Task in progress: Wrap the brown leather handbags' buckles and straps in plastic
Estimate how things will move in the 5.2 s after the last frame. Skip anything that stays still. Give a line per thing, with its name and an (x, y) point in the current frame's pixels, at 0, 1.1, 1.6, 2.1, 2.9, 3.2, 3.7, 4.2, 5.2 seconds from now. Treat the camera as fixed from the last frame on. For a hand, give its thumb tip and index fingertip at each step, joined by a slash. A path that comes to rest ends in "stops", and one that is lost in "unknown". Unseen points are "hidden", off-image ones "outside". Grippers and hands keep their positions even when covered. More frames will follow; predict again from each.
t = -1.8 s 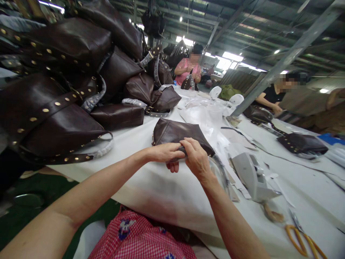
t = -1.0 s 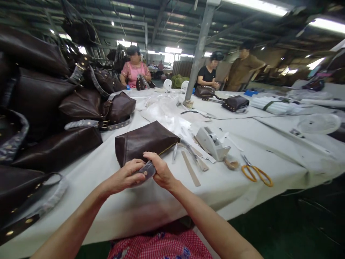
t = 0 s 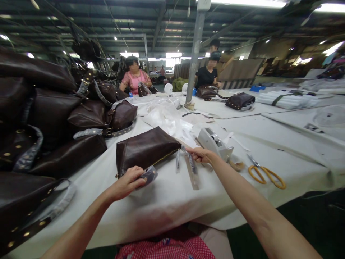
brown leather handbag: (144, 149) (143, 156) (142, 158) (140, 156) (136, 147) (134, 136) (139, 135) (143, 142) (142, 147)
tan cardboard strip: (192, 175) (192, 175) (192, 175) (192, 175) (187, 174) (191, 172) (177, 180) (170, 186) (162, 175)
left hand: (147, 179)/(144, 183) (148, 189)/(150, 186) (145, 191)/(148, 184) (142, 192)/(148, 184) (148, 174)/(146, 171) (141, 158)/(143, 154) (144, 156)/(145, 153) (148, 157)/(147, 154) (156, 167)/(155, 165)
right hand: (182, 149)/(191, 152) (162, 173)/(168, 178) (156, 179)/(162, 181) (155, 179)/(159, 179) (183, 162)/(187, 163) (188, 168)/(187, 160) (167, 175)/(169, 179) (159, 176)/(163, 181) (158, 170)/(163, 165)

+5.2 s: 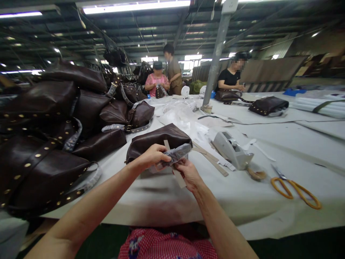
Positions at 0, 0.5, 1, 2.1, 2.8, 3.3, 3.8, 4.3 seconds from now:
brown leather handbag: (159, 141) (156, 143) (153, 147) (156, 151) (159, 152) stops
tan cardboard strip: (175, 168) (175, 165) (170, 162) (168, 168) (171, 174) stops
left hand: (170, 160)/(169, 159) (169, 159)/(168, 157) (171, 170)/(170, 166) (170, 173)/(167, 174) (171, 176)/(170, 178) (169, 177)/(170, 179) (170, 175)/(169, 181) (171, 175)/(170, 180)
right hand: (172, 163)/(176, 160) (177, 176)/(175, 166) (173, 167)/(173, 172) (172, 168)/(170, 170) (172, 172)/(170, 171) (176, 172)/(172, 175) (177, 173)/(172, 174) (175, 174)/(173, 179)

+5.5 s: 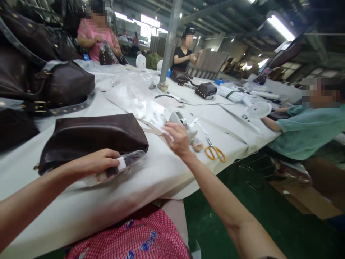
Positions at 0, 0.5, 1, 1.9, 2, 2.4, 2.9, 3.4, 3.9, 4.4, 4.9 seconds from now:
brown leather handbag: (94, 140) (96, 136) (93, 126) (92, 128) (92, 129) (97, 129) (96, 127) (94, 132) (100, 134) (100, 151) (92, 145)
tan cardboard strip: (121, 164) (128, 155) (127, 140) (127, 143) (127, 144) (129, 144) (130, 147) (126, 159) (123, 159) (109, 154) (98, 134)
left hand: (124, 164)/(121, 169) (131, 158)/(128, 161) (131, 141)/(131, 142) (128, 147)/(130, 148) (130, 146)/(130, 149) (133, 141)/(128, 147) (133, 141)/(128, 148) (131, 153)/(129, 156) (127, 155)/(122, 157) (115, 150)/(111, 151) (108, 128)/(101, 128)

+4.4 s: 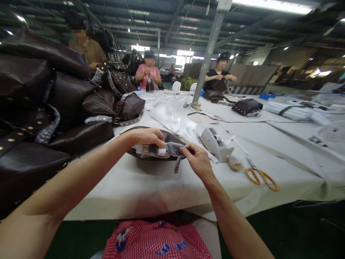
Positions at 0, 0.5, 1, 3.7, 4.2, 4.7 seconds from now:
brown leather handbag: (156, 147) (154, 142) (154, 142) hidden hidden (249, 138)
brown leather handbag: (27, 169) (27, 169) (27, 169) outside outside (130, 191)
tan cardboard strip: (162, 150) (159, 135) (158, 130) hidden hidden hidden
left hand: (166, 148)/(162, 148) (165, 132)/(160, 133) (166, 126)/(161, 127) (8, 142)/(6, 143) outside (153, 139)/(156, 137)
right hand: (180, 146)/(183, 153) (187, 141)/(190, 148) (182, 131)/(182, 129) unknown

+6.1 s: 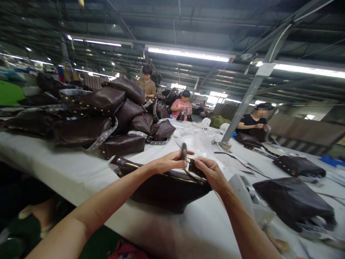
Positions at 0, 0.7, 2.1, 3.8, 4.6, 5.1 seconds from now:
brown leather handbag: (164, 189) (161, 189) (163, 184) (162, 155) (160, 164) hidden
left hand: (190, 164)/(196, 156) (184, 170)/(186, 166) unknown
right hand: (195, 161)/(191, 167) (195, 160)/(189, 164) (248, 178)/(246, 171) (189, 179)/(186, 171) (207, 166)/(203, 164) (202, 165)/(202, 167)

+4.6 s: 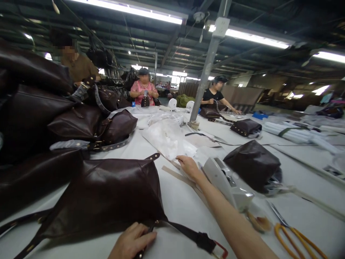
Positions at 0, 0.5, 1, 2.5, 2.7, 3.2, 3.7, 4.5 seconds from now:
small clear plastic sleeve: hidden (174, 155) (183, 149) outside outside outside outside outside
yellow-handled scissors: (291, 232) (291, 232) (291, 232) (291, 232) (291, 232) (286, 229) (319, 255) hidden
right hand: (179, 161)/(175, 160) (175, 159)/(175, 161) (181, 151)/(184, 155) outside outside (293, 240)/(294, 239) outside/(316, 252) unknown

